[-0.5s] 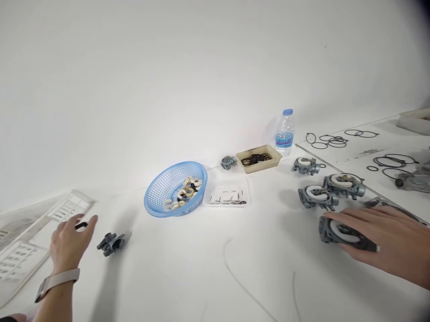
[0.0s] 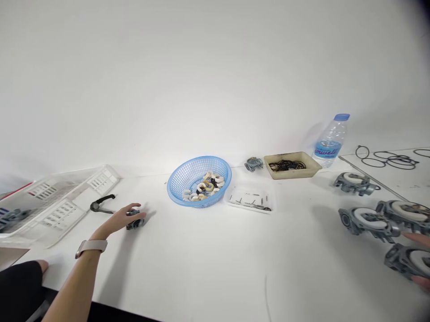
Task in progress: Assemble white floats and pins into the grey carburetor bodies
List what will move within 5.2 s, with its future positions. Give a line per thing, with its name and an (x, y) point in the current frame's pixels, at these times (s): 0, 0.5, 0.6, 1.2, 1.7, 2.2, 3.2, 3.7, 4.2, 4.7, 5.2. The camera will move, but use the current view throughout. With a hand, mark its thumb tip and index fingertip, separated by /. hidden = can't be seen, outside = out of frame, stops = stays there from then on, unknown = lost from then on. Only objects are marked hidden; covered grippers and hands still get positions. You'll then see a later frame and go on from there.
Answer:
grey carburetor body with white float: (414, 273) outside stops
grey carburetor body: (135, 219) (186, 235) (223, 252) (267, 241) (264, 243) (271, 246) (270, 249) (271, 252) (271, 252) (269, 250) (269, 248)
white horseshoe-shaped float: hidden hidden hidden hidden hidden hidden (210, 181) (266, 227) (262, 244) (265, 247) (266, 246)
left hand: (146, 213)/(141, 206) (189, 245)/(197, 216) (226, 263)/(232, 232) (276, 281)/(254, 214) (270, 263)/(263, 228) (274, 275)/(268, 236) (269, 275)/(263, 236) (270, 263)/(253, 213) (265, 253)/(265, 232) (276, 263)/(268, 240) (282, 268)/(271, 240)

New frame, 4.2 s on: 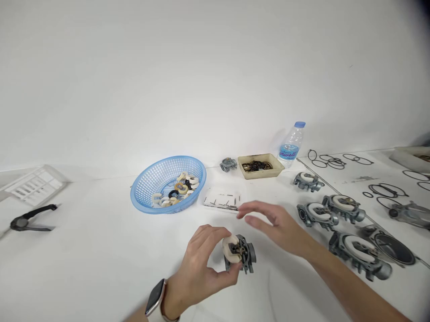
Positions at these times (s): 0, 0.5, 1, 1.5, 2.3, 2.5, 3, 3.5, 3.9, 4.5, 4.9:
small metal pin: hidden hidden hidden hidden (245, 235) (242, 237) (243, 240) (244, 240) (245, 245) stops
left hand: (234, 257)/(234, 236) (245, 265)/(238, 242) (250, 270)/(241, 241) (248, 269)/(241, 242) (240, 263)/(239, 243) (239, 263)/(239, 244) (238, 262)/(239, 243) (240, 260)/(239, 243) (240, 260)/(239, 243) (240, 261)/(238, 244) (245, 263)/(241, 240)
right hand: (245, 217)/(238, 213) (243, 208)/(241, 205) (224, 205)/(225, 200) (226, 207)/(226, 202) (247, 234)/(245, 234) (244, 235)/(242, 234) (243, 236)/(241, 235) (243, 231)/(239, 236) (246, 242)/(239, 234) (247, 254)/(243, 243) (248, 253)/(243, 244)

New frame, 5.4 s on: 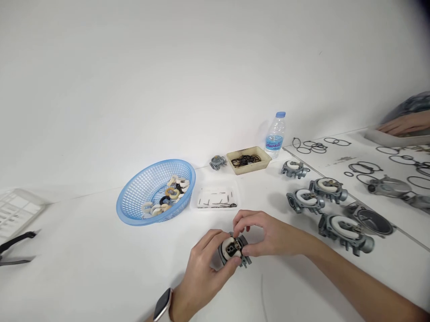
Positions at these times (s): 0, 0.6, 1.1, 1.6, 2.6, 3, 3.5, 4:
right hand: (243, 254)/(237, 242) (245, 252)/(236, 244) (245, 249)/(234, 245) (248, 250)/(232, 247) stops

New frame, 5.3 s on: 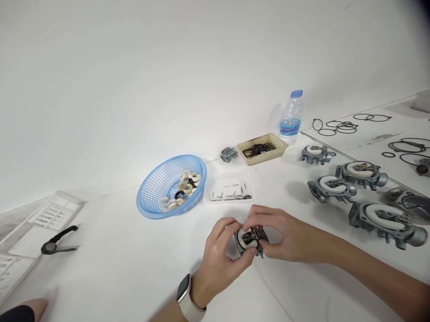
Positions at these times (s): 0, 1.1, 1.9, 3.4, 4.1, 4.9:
left hand: (249, 247)/(247, 228) (253, 248)/(252, 232) (257, 251)/(251, 223) stops
right hand: (267, 244)/(247, 240) (265, 240)/(248, 240) (261, 237)/(255, 235) (265, 241)/(250, 241) (264, 239)/(251, 241) (262, 237)/(250, 241)

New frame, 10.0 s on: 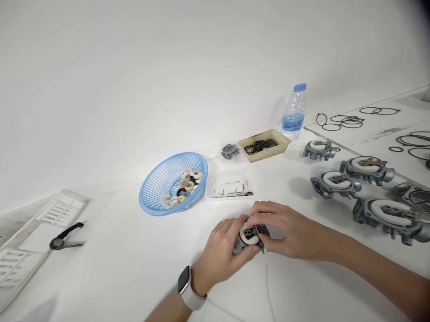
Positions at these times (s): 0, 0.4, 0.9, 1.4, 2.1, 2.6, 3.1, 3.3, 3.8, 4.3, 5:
grey carburetor body: (253, 236) (252, 236) (253, 236) (252, 236) (252, 237) (252, 236) (252, 236) (252, 237) (252, 236) (254, 236) (323, 159)
white horseshoe-shaped float: (249, 234) (250, 234) (250, 235) (249, 234) (250, 235) (249, 234) (250, 235) (250, 235) (250, 235) (251, 235) (320, 157)
left hand: (260, 246)/(254, 219) (259, 246)/(254, 219) (258, 246)/(254, 219) (259, 248)/(253, 219) (259, 247)/(254, 219) (259, 247)/(254, 218) (260, 248)/(254, 219) (260, 248)/(253, 219) (259, 247)/(254, 218) (142, 198)/(138, 193) (119, 222)/(110, 225)
right hand: (264, 232)/(250, 235) (266, 235)/(250, 237) (266, 234)/(250, 237) (265, 235)/(251, 238) (265, 234)/(250, 237) (266, 235)/(251, 237) (265, 234)/(250, 237) (266, 235)/(250, 238) (265, 235)/(248, 235) (253, 249)/(237, 227) (314, 171)/(301, 146)

